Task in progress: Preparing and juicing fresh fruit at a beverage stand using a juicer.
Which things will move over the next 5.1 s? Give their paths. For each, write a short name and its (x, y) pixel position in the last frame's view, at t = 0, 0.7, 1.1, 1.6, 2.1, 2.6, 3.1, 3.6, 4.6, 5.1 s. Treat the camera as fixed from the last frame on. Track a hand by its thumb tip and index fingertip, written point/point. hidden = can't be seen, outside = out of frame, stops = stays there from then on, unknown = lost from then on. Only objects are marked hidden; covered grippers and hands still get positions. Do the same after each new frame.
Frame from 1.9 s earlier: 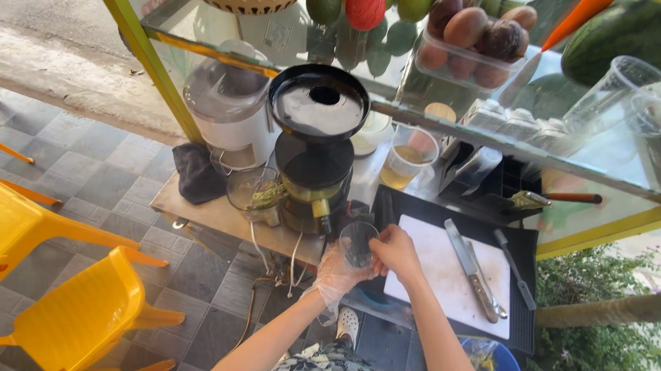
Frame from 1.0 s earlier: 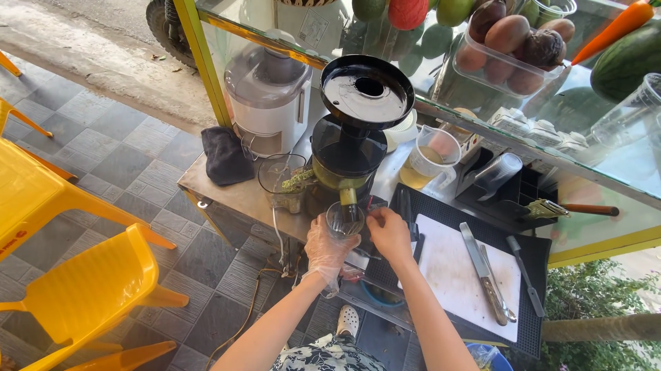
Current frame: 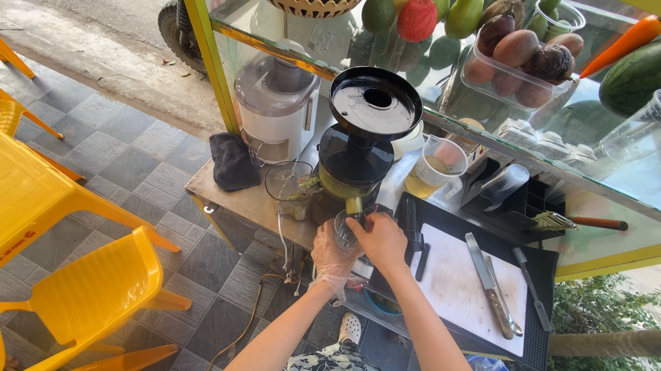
right hand: (349, 221)/(367, 230) (346, 224)/(367, 233) (346, 222)/(369, 229) (346, 224)/(369, 233) (345, 222)/(368, 231) (345, 224)/(367, 230) (346, 226)/(366, 230) (345, 226)/(366, 231) (375, 233)/(377, 232) (374, 239)/(375, 234)

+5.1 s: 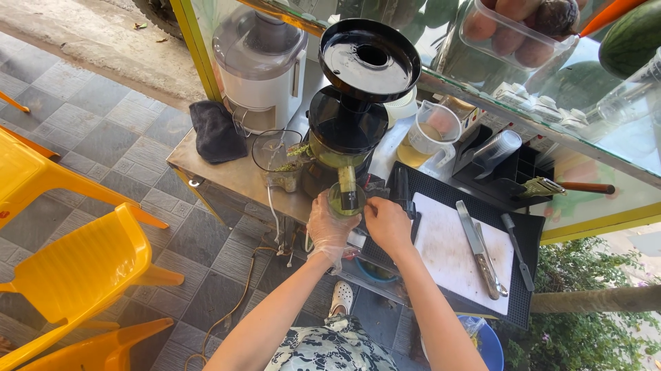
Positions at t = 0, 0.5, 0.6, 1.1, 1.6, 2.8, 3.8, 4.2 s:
right hand: (367, 208)/(368, 204) (365, 214)/(367, 205) (365, 214)/(366, 206) (365, 216)/(366, 206) (366, 216)/(365, 207) (366, 216)/(365, 208) (368, 217)/(368, 206) (358, 210)/(351, 169)

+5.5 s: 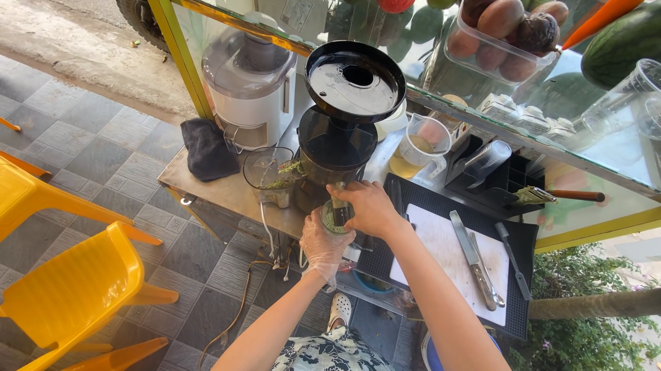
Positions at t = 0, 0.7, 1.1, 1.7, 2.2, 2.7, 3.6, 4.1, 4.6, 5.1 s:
small drinking glass: (337, 217) (337, 218) (337, 218) (339, 218) (336, 220) (334, 221) (443, 190) (445, 193) stops
dark wiping cloth: (369, 203) (369, 203) (369, 203) (369, 203) (369, 203) (369, 203) (369, 203) (363, 205) (360, 218) (321, 220)
left hand: (354, 233)/(324, 207) (354, 234)/(323, 207) (353, 237)/(323, 207) (354, 235)/(324, 206) (353, 235)/(324, 207) (344, 236)/(322, 208) (415, 218)/(408, 199) (381, 220)/(381, 207) (352, 240)/(359, 234) (312, 240)/(316, 228)
right hand: (347, 230)/(328, 187) (348, 230)/(327, 186) (347, 231)/(326, 186) (348, 222)/(328, 195) (351, 223)/(344, 183) (330, 239)/(358, 197) (440, 195)/(469, 174) (440, 190)/(465, 168) (375, 212)/(371, 206) (323, 245)/(322, 230)

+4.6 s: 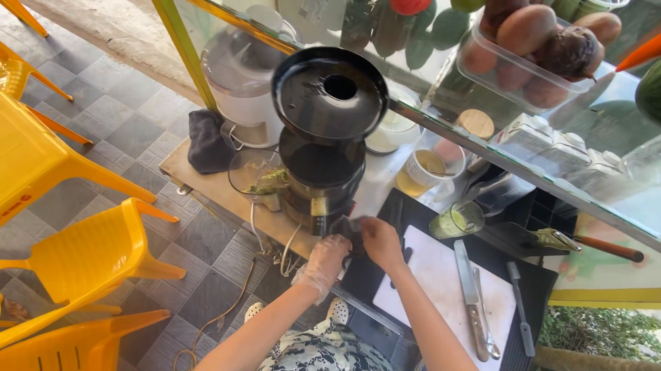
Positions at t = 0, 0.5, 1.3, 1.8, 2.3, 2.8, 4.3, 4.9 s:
dark wiping cloth: (348, 233) (304, 229) (303, 237) (303, 238) (302, 239) (303, 237) (345, 231) (345, 231)
left hand: (338, 254)/(346, 249) (296, 248)/(302, 235) (264, 176)/(263, 171) (277, 174)/(271, 171) (261, 164)/(258, 167) (250, 165)/(250, 166) (361, 265)/(366, 234) (459, 249)/(474, 230)
right hand: (364, 229)/(362, 222) (304, 256)/(305, 239) (319, 249)/(322, 234) (320, 247)/(321, 234) (320, 248)/(321, 235) (319, 247)/(320, 234) (380, 227)/(381, 222) outside

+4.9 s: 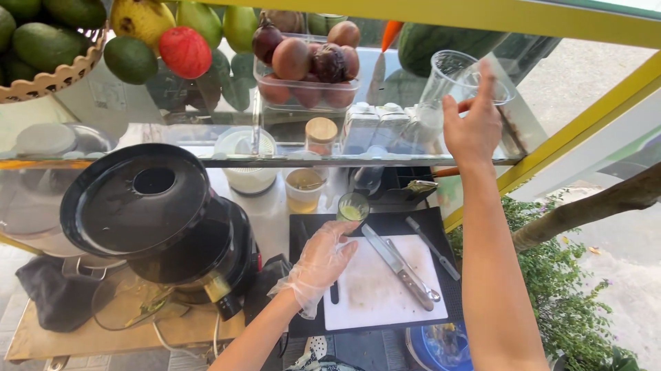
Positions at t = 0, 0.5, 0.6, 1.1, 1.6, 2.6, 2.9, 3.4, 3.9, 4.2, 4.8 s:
clear plastic cup: (446, 88) (488, 229) (504, 313) outside outside outside outside outside outside outside outside
left hand: (355, 247)/(357, 224) (452, 253)/(452, 211) (489, 333)/(494, 281) outside outside outside outside outside outside outside outside
right hand: (449, 102)/(485, 68) (491, 276)/(498, 267) (504, 360)/(512, 353) outside unknown

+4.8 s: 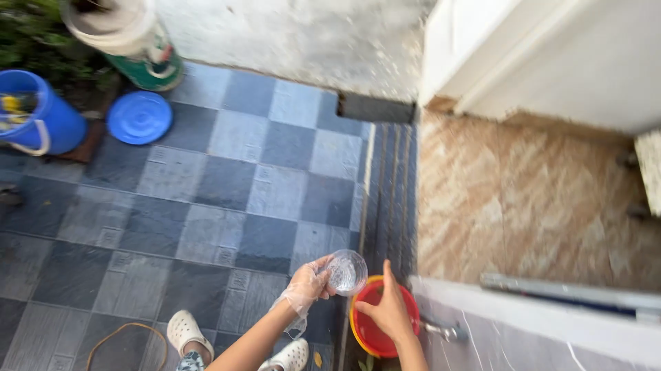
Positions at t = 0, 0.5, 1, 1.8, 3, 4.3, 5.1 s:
clear plastic cup: (344, 273) outside hidden hidden outside outside outside
left hand: (329, 272)/(334, 258) outside unknown
right hand: (360, 305)/(393, 261) outside unknown

